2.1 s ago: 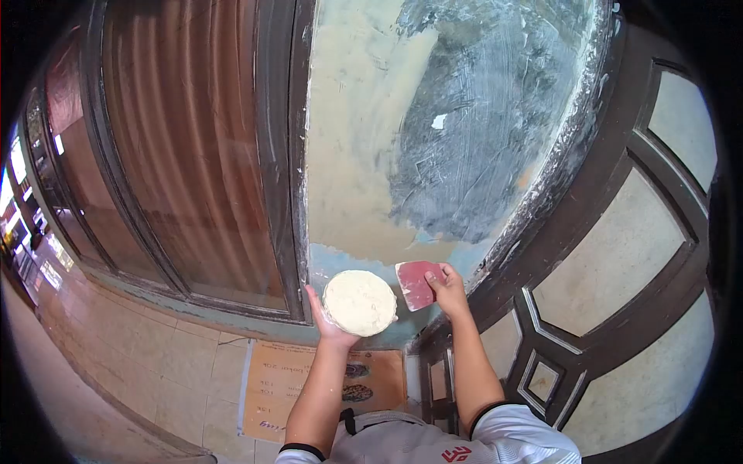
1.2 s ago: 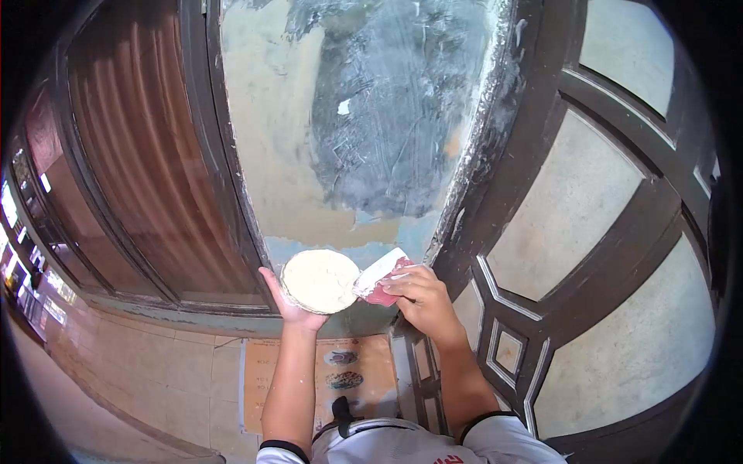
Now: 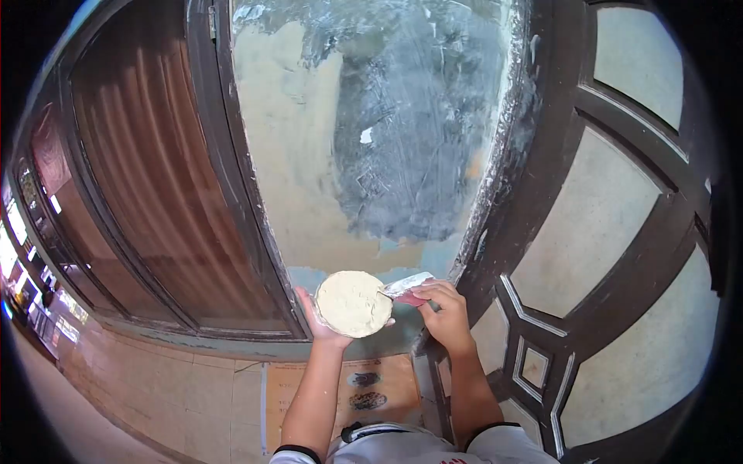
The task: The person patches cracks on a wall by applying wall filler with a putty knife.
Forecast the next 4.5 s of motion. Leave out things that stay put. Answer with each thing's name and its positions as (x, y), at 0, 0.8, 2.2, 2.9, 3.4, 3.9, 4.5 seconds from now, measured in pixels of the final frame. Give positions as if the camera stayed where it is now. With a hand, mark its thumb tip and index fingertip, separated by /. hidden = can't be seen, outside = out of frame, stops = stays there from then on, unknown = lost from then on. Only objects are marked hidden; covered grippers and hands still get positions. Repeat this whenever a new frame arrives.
round tub of cream wall filler: (354, 304) (304, 317) (295, 328) (290, 331) (288, 331) (294, 333) (300, 335)
red plastic putty scraper: (410, 289) (384, 262) (384, 238) (375, 278) (377, 274) (376, 259) (390, 234)
left hand: (292, 289)/(354, 270) (251, 318)/(299, 288) (248, 338)/(286, 301) (243, 341)/(280, 303) (240, 342)/(278, 303) unknown
right hand: (420, 302)/(417, 294) (396, 260)/(392, 257) (391, 239)/(392, 240) (380, 274)/(380, 270) (382, 268)/(383, 263) (380, 261)/(381, 258) (396, 236)/(398, 232)

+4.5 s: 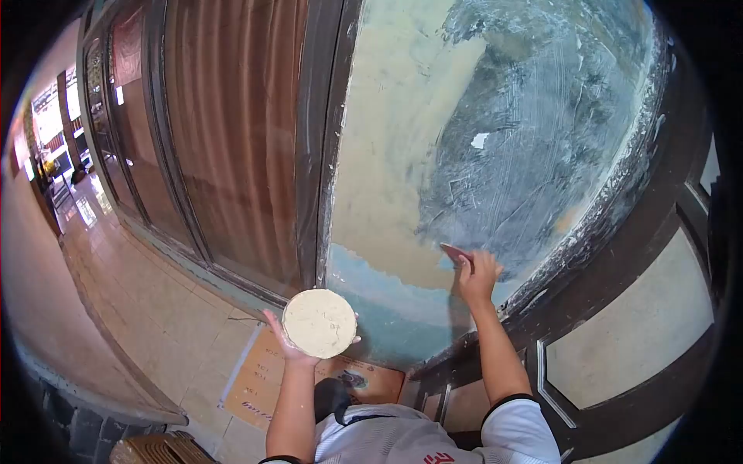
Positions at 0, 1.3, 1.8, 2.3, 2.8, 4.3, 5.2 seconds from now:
round tub of cream wall filler: (319, 324) (302, 320) (294, 315) (292, 327) (295, 327) (292, 343) (277, 325)
red plastic putty scraper: (456, 254) (452, 245) (450, 246) (446, 255) (451, 267) (431, 291) (519, 184)
left hand: (263, 311)/(321, 290) (245, 307)/(306, 282) (237, 309)/(291, 276) (233, 320)/(290, 289) (236, 318)/(293, 288) (233, 329)/(296, 305) (212, 300)/(280, 282)
right hand: (462, 259)/(465, 255) (460, 254)/(456, 248) (460, 255)/(459, 252) (452, 264)/(451, 259) (459, 272)/(459, 270) (444, 287)/(444, 282) (527, 196)/(530, 189)

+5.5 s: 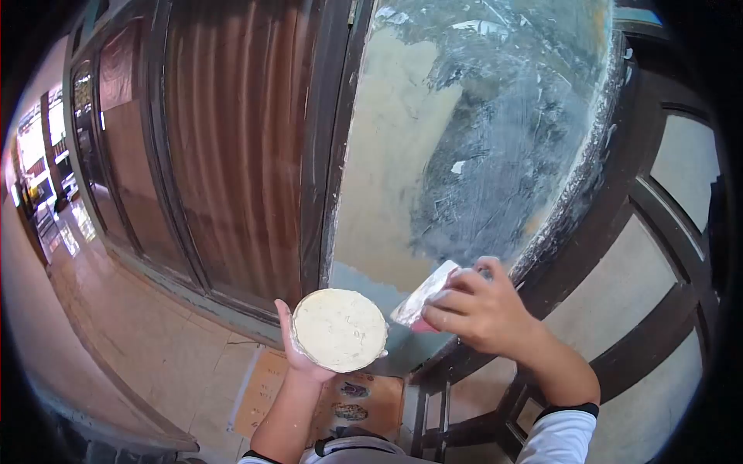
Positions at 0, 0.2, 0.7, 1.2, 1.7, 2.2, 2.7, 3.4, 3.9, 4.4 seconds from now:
round tub of cream wall filler: (339, 331) (333, 322) (328, 310) (348, 307) (346, 312) (321, 310) (342, 316) (332, 324) (308, 322) (301, 318)
red plastic putty scraper: (427, 298) (414, 299) (411, 299) (411, 299) (450, 259) (437, 284) (433, 280) (447, 265) (438, 276) (435, 285)
left hand: (277, 301)/(347, 287) (267, 294)/(338, 278) (267, 272)/(334, 264) (295, 269)/(354, 266) (291, 278)/(363, 271) (265, 291)/(328, 274) (289, 300)/(345, 280) (275, 315)/(331, 288) (251, 319)/(302, 286) (246, 316)/(295, 282)
right hand: (449, 315)/(437, 308) (434, 330)/(414, 317) (431, 338)/(411, 320) (431, 337)/(412, 319) (469, 272)/(462, 260) (440, 281)/(446, 278) (437, 279)/(442, 278) (457, 267)/(457, 265) (445, 278)/(446, 276) (440, 288)/(440, 285)

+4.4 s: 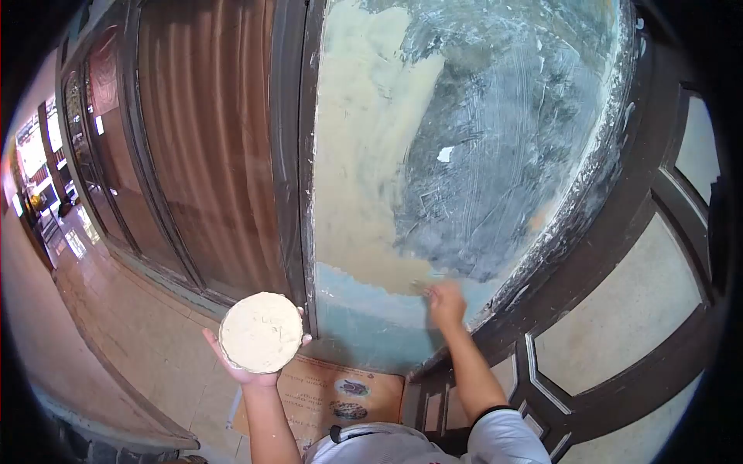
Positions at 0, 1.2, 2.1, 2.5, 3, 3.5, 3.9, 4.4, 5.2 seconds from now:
round tub of cream wall filler: (261, 333) (260, 343) (333, 357) (320, 373) (319, 381) (294, 374) (293, 373) (297, 377) (305, 391)
red plastic putty scraper: (425, 289) (467, 253) (386, 355) (403, 371) (394, 352) (367, 358) (358, 357) (356, 356) (351, 356)
left hand: (205, 330)/(254, 294) (205, 343)/(251, 304) (277, 327)/(329, 323) (266, 340)/(317, 338) (263, 351)/(314, 346) (237, 346)/(286, 338) (233, 348)/(282, 337) (234, 351)/(286, 341) (241, 358)/(298, 353)
right hand: (431, 292)/(431, 289) (475, 255)/(476, 252) (384, 334)/(379, 333) (406, 346)/(403, 348) (403, 338)/(401, 336) (392, 374)/(366, 366) (380, 378)/(360, 370) (378, 375)/(356, 369) (376, 379)/(351, 371)

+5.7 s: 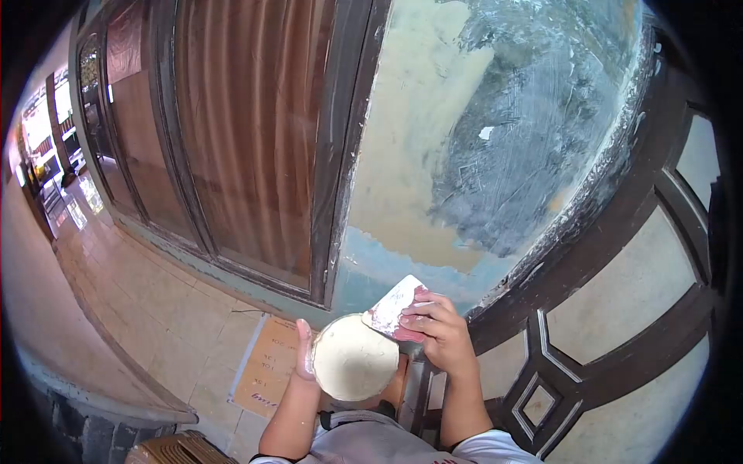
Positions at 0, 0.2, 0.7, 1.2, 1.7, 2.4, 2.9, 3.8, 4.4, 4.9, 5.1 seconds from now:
round tub of cream wall filler: (355, 357) (359, 364) (354, 340) (369, 333) (361, 338) (355, 346) (357, 344) (372, 332) (411, 299) (425, 299) (421, 299)
red plastic putty scraper: (397, 310) (401, 310) (454, 314) (462, 257) (458, 255) (455, 258) (478, 249) (494, 238) (468, 260) (461, 265) (460, 265)
left hand: (290, 320)/(354, 318) (297, 321)/(364, 323) (291, 312)/(345, 302) (305, 322)/(352, 300) (302, 342)/(338, 314) (297, 352)/(330, 321) (298, 349)/(331, 318) (316, 334)/(355, 306) (345, 288)/(404, 261) (359, 282)/(425, 262) (357, 282)/(416, 261)
right hand: (422, 329)/(405, 321) (422, 324)/(416, 317) (458, 314)/(457, 310) (468, 257)/(472, 254) (463, 258)/(467, 256) (462, 257)/(467, 253) (483, 251)/(488, 250) (497, 242)/(501, 239) (478, 282)/(469, 273) (473, 281)/(464, 275) (477, 276)/(467, 270)

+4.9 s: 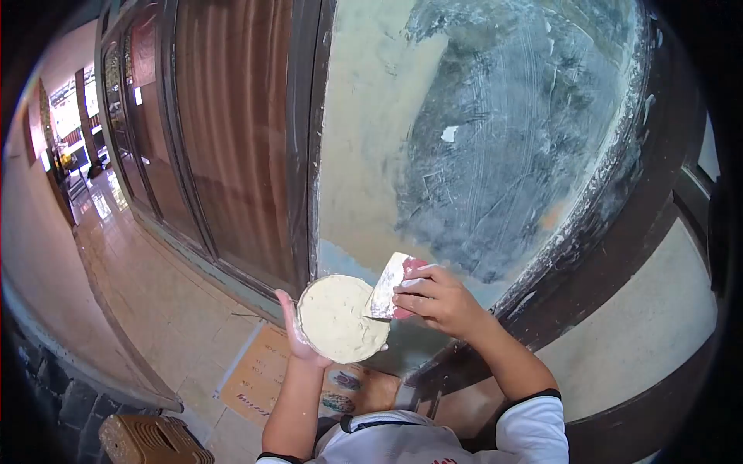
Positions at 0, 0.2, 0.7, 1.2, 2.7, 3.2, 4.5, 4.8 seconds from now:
round tub of cream wall filler: (344, 319) (347, 319) (337, 323) (326, 330) (313, 332) (311, 329) (308, 323) (308, 323)
red plastic putty scraper: (396, 287) (397, 287) (459, 268) (439, 271) (430, 278) (451, 260) (435, 267) (446, 262)
left hand: (275, 290)/(344, 278) (279, 290)/(345, 277) (274, 298)/(338, 283) (262, 312)/(321, 293) (253, 318)/(311, 295) (250, 316)/(298, 292) (247, 313)/(305, 285) (247, 310)/(306, 284)
right hand: (413, 308)/(396, 299) (421, 302)/(402, 293) (462, 266)/(472, 255) (441, 270)/(449, 264) (434, 278)/(441, 271) (448, 266)/(454, 262) (437, 270)/(441, 267) (452, 263)/(458, 260)

